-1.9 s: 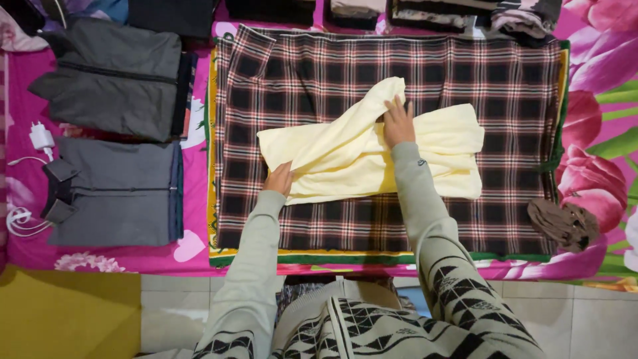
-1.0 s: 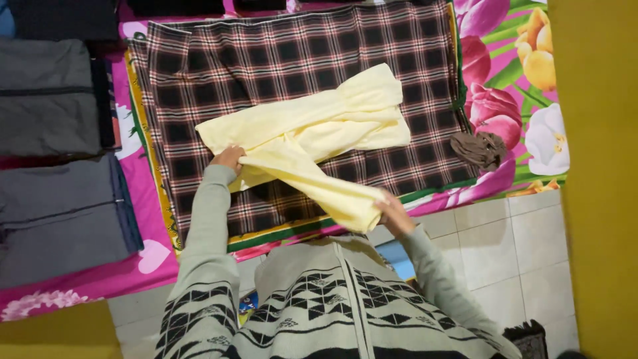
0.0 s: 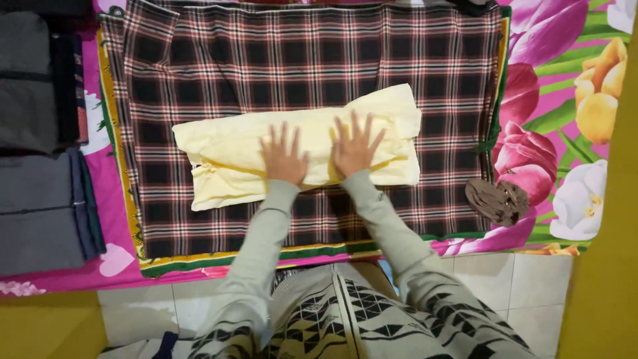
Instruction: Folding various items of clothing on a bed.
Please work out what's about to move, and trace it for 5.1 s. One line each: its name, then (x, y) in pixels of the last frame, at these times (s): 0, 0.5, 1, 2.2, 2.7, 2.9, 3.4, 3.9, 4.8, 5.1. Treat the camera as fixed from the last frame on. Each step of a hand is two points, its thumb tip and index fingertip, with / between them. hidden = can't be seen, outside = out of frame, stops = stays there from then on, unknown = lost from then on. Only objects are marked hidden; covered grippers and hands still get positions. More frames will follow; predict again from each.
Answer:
pale yellow shirt: (304, 150) (295, 147) (297, 133) (302, 132) (299, 130) (284, 126) (305, 127) (373, 131) (370, 125) (356, 126)
left hand: (300, 152)/(290, 127) (294, 158)/(272, 121) (260, 101)/(254, 92) (270, 144)/(244, 120) (204, 183)/(206, 184) (186, 183)/(188, 175) (233, 174)/(228, 161) (352, 179)/(351, 142) (323, 136)/(323, 114) (330, 141)/(318, 113)
right hand: (343, 134)/(347, 115) (329, 133)/(341, 109) (332, 98)/(337, 93) (342, 118)/(359, 93) (205, 172)/(215, 127) (192, 192)/(198, 133) (286, 154)/(280, 142) (396, 166)/(386, 146) (328, 133)/(334, 110) (335, 121)/(343, 98)

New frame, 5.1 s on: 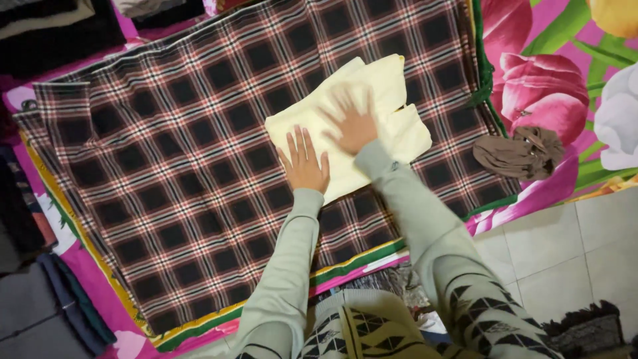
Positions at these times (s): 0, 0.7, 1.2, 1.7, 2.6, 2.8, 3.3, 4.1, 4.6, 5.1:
pale yellow shirt: (349, 127) (342, 128) (350, 122) (355, 124) (277, 137) (281, 143) (289, 139) (280, 147) (298, 160) (313, 159)
left hand: (327, 153)/(303, 129) (323, 152)/(300, 128) (295, 134)/(279, 110) (291, 109)/(284, 96) (250, 201)/(246, 198) (253, 210)/(250, 209) (244, 136)/(245, 142) (292, 185)/(271, 163) (299, 175)/(278, 154) (287, 185)/(266, 181)
right hand: (325, 129)/(324, 102) (363, 90)/(365, 61) (322, 149)/(321, 120) (371, 174)/(372, 168) (340, 177)/(342, 176) (348, 180)/(350, 179) (328, 116)/(331, 112) (290, 203)/(286, 176) (309, 166)/(310, 141) (344, 177)/(357, 163)

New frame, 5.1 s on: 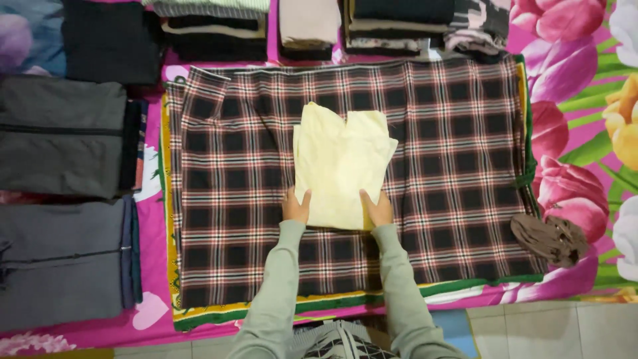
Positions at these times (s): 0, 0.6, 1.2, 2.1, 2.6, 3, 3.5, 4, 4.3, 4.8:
pale yellow shirt: (342, 170) (326, 122) outside outside outside stops
brown cloth cap with ties: (549, 239) (549, 239) (549, 239) (549, 239) (549, 239) (549, 239) (549, 239) (549, 239) (549, 239) (487, 282)
left hand: (311, 190)/(294, 184) (280, 139)/(277, 118) outside outside (211, 64)/(186, 26) (254, 237)/(241, 206) (356, 322)/(359, 287) (505, 358)/(529, 336) (526, 330)/(544, 308) (525, 330)/(535, 311)
right hand: (364, 189)/(376, 185) (356, 146)/(364, 126) outside outside (274, 75)/(283, 44) (322, 243)/(334, 216) (421, 347)/(442, 321) outside (564, 332)/(595, 329) (552, 315)/(559, 309)

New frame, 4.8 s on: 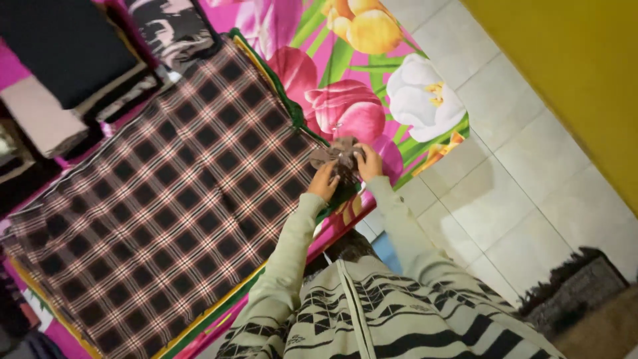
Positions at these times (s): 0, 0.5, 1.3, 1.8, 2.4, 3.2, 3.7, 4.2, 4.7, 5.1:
brown cloth cap with ties: (341, 160) (237, 188) (144, 253) (138, 262) (149, 271) (166, 251) (177, 245) (178, 230) (176, 243) (131, 233)
left hand: (338, 176)/(335, 158) (212, 221)/(206, 216) (91, 324)/(79, 326) (67, 330)/(63, 330) (83, 317)/(81, 317) (111, 313)/(97, 310) (115, 318)/(108, 309) (132, 265)/(111, 270) (119, 254)/(153, 248) (101, 268)/(103, 263)
right hand: (353, 151)/(354, 143) (245, 203)/(244, 195) (111, 277)/(115, 276) (139, 208)/(130, 207) (108, 317)/(96, 302) (119, 262)/(113, 269) (136, 229)/(132, 228) (133, 246)/(143, 242) (133, 338)/(122, 339) (179, 281)/(175, 276)

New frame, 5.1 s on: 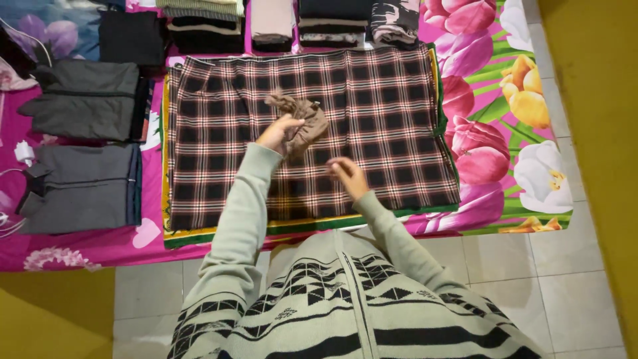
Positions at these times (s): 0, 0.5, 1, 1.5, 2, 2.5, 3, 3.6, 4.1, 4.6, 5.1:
brown cloth cap with ties: (302, 122) (305, 139) (315, 132) (318, 145) (321, 143) (329, 151) (330, 144) (323, 126) (333, 174) stops
left hand: (300, 119)/(303, 117) (281, 108)/(284, 109) (288, 119)/(291, 109) (303, 140)/(309, 127) (328, 152)/(315, 134) (324, 147)/(318, 139) (313, 144)/(308, 138) (300, 128)/(300, 117) (319, 206)/(321, 197) (322, 146)/(310, 140) (296, 146)/(300, 146)
right hand: (329, 172)/(325, 168) (345, 134)/(331, 128) (351, 130)/(354, 123) (326, 133)/(319, 114) (334, 131)/(324, 126) (340, 139)/(330, 132) (348, 138)/(355, 132) (341, 122)/(338, 110) (356, 197)/(348, 191) (337, 156)/(346, 147) (352, 147)/(354, 144)

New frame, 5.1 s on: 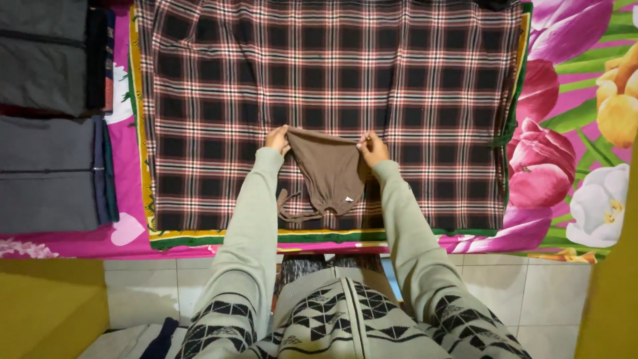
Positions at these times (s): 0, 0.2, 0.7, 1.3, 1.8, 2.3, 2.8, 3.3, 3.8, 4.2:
brown cloth cap with ties: (327, 170) (327, 169) (327, 170) (331, 178) (326, 183) (328, 195) (325, 186) (317, 184) (313, 182) (294, 169)
left hand: (287, 124)/(292, 123) (292, 128)/(285, 123) (285, 209)/(271, 200) (319, 174)/(313, 164) (320, 231)/(321, 210) (312, 229)/(316, 220) (311, 170)/(308, 164) (292, 169)/(283, 169) (336, 213)/(322, 194) (309, 181)/(307, 180)
right hand: (357, 143)/(362, 140) (356, 141)/(360, 135) (307, 231)/(308, 214) (328, 203)/(332, 196) (337, 237)/(335, 218) (342, 235)/(346, 225) (342, 175)/(348, 173) (340, 180)/(355, 179) (338, 181)/(346, 180) (287, 163)/(291, 156)

